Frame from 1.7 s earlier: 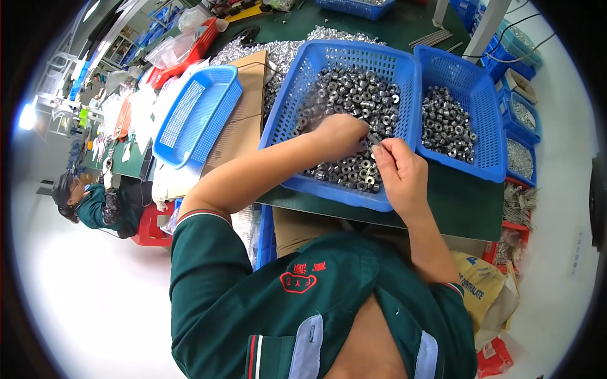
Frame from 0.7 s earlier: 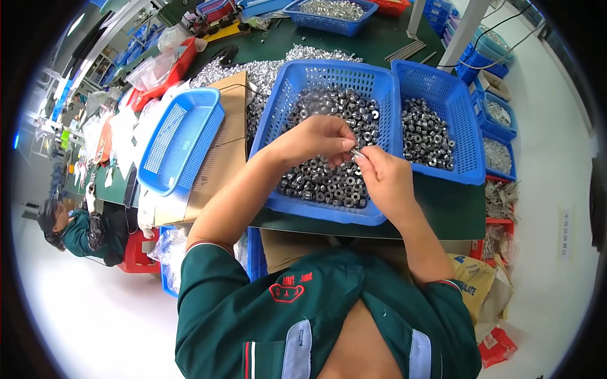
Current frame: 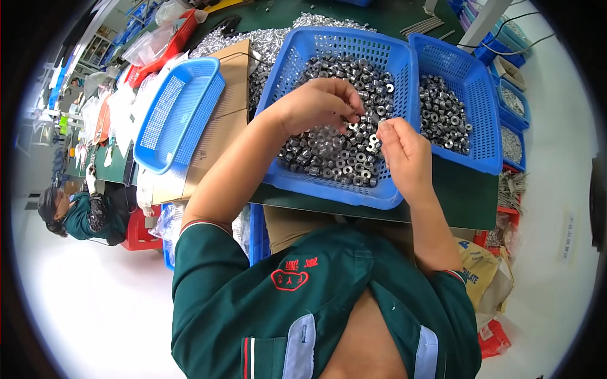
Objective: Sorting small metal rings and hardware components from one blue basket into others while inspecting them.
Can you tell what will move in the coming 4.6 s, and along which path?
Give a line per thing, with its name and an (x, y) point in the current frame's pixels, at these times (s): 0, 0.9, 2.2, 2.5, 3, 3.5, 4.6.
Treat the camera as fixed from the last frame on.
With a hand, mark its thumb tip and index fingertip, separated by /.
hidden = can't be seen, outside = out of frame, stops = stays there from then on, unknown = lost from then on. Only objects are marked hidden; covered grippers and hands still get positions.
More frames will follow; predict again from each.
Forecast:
small metal hand tool: (380, 122) (374, 128) (368, 131) (365, 128) (365, 129) (367, 131) (384, 121)
left hand: (355, 106)/(360, 107) (361, 113)/(365, 110) (329, 159)/(335, 146) (325, 167)/(328, 155) (359, 112)/(359, 123) (368, 117)/(358, 126) (358, 139)/(356, 131)
right hand: (379, 127)/(380, 137) (375, 131)/(377, 134) (371, 131)/(377, 135) (369, 132)/(376, 135) (369, 134)/(375, 136) (368, 136)/(378, 141) (384, 126)/(388, 130)

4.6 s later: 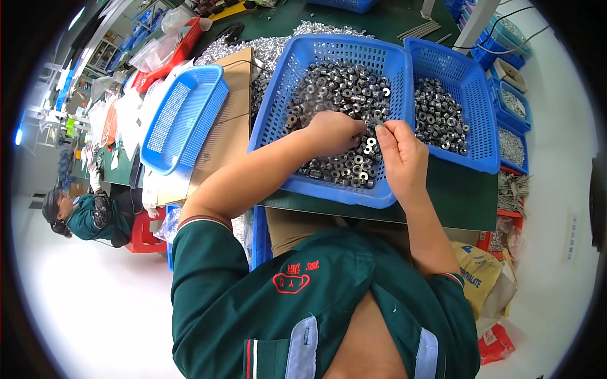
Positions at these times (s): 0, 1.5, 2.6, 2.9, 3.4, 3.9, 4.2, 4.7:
small metal hand tool: (377, 124) (362, 131) hidden hidden (371, 126) stops
left hand: (356, 144)/(354, 136) (359, 116)/(354, 121) (435, 103)/(444, 96) (438, 90)/(449, 83) (357, 94)/(361, 85) (325, 137)/(335, 130) (331, 137)/(335, 133) (354, 95)/(355, 98)
right hand: (378, 129)/(382, 133) (361, 136)/(370, 142) (345, 149)/(352, 149) (344, 151)/(351, 152) (371, 128)/(375, 134) stops

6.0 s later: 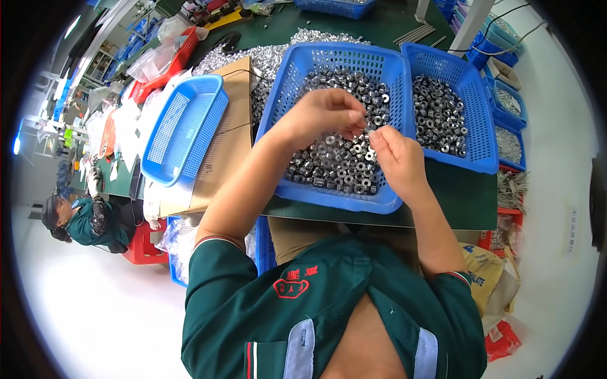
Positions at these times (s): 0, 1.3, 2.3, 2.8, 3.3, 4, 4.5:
shiny metal ring: hidden (362, 122) (364, 139) hidden hidden hidden hidden
left hand: (357, 115)/(362, 116) (357, 112)/(366, 118) (370, 129)/(363, 133) (344, 115)/(343, 119) (324, 149)/(322, 144) (361, 125)/(354, 129) (363, 125)/(355, 132)

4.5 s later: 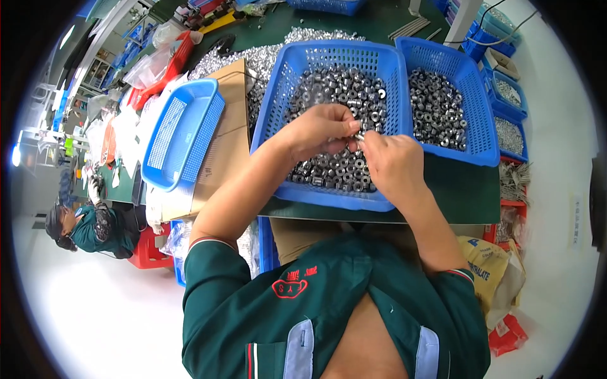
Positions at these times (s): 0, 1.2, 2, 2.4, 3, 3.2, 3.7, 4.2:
left hand: (359, 122)/(352, 130) (325, 169)/(318, 156) (346, 123)/(359, 119) (350, 132)/(351, 126) (353, 125)/(352, 131) (351, 123)/(352, 129) (424, 115)/(425, 110) (445, 121)/(449, 117)
right hand: (363, 144)/(373, 152) (362, 140)/(371, 145) (364, 138)/(371, 143) (364, 139)/(371, 143) (364, 146)/(370, 152) (360, 145)/(368, 151) (348, 152)/(357, 152) (355, 150)/(356, 142)

